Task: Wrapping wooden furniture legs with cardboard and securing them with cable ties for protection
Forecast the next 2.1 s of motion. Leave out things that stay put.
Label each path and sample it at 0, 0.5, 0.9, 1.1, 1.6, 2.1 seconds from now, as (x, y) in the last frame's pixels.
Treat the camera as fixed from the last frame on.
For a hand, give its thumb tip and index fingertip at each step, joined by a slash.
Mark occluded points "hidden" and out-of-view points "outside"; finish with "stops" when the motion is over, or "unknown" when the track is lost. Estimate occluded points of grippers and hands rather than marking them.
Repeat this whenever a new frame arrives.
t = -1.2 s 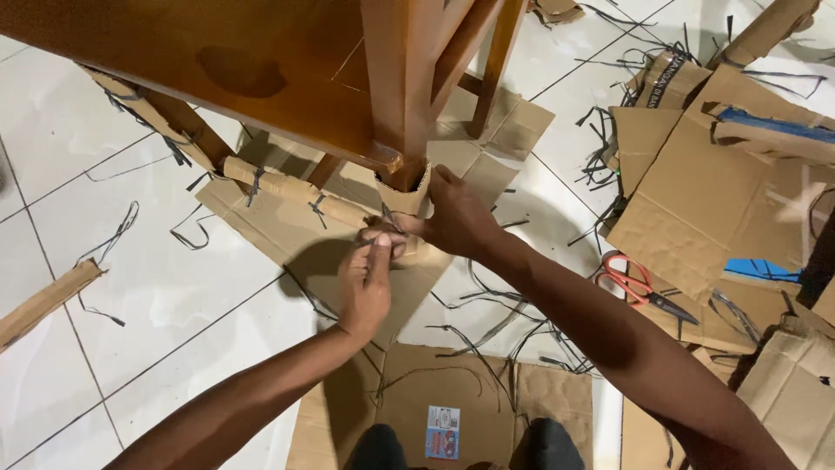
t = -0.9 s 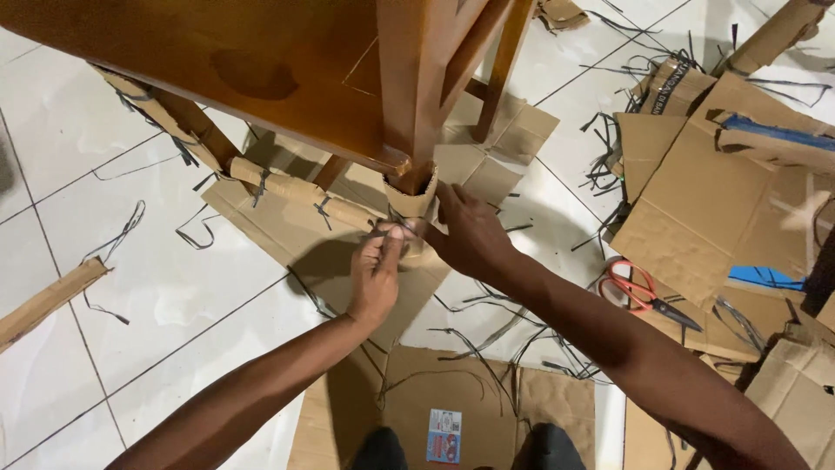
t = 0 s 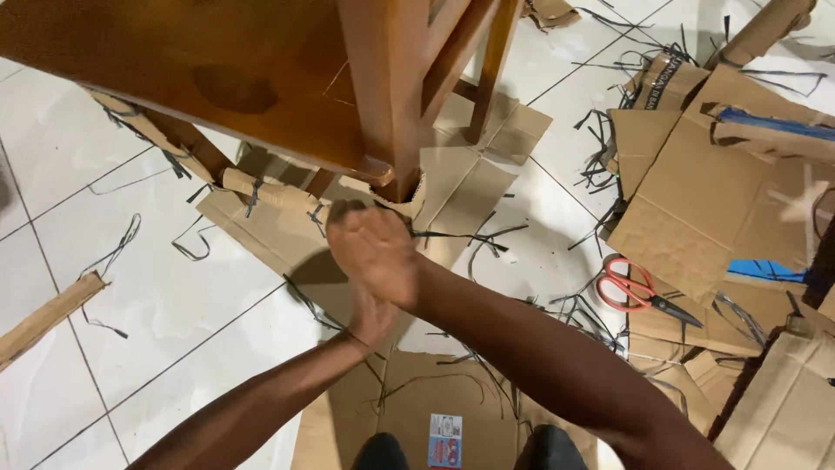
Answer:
black plastic tie string: (423, 235) (414, 236) (416, 241) (411, 221) (394, 227) (393, 225)
left hand: (387, 263)/(393, 253) (387, 277)/(388, 288) (393, 298)/(393, 292) (393, 290)/(395, 288) (411, 268)/(420, 257) (412, 267)/(424, 259)
right hand: (338, 224)/(357, 244) (340, 221)/(340, 216) (353, 215)/(359, 226) (389, 200)/(403, 190) (443, 159)/(434, 178) (383, 170)/(372, 174)

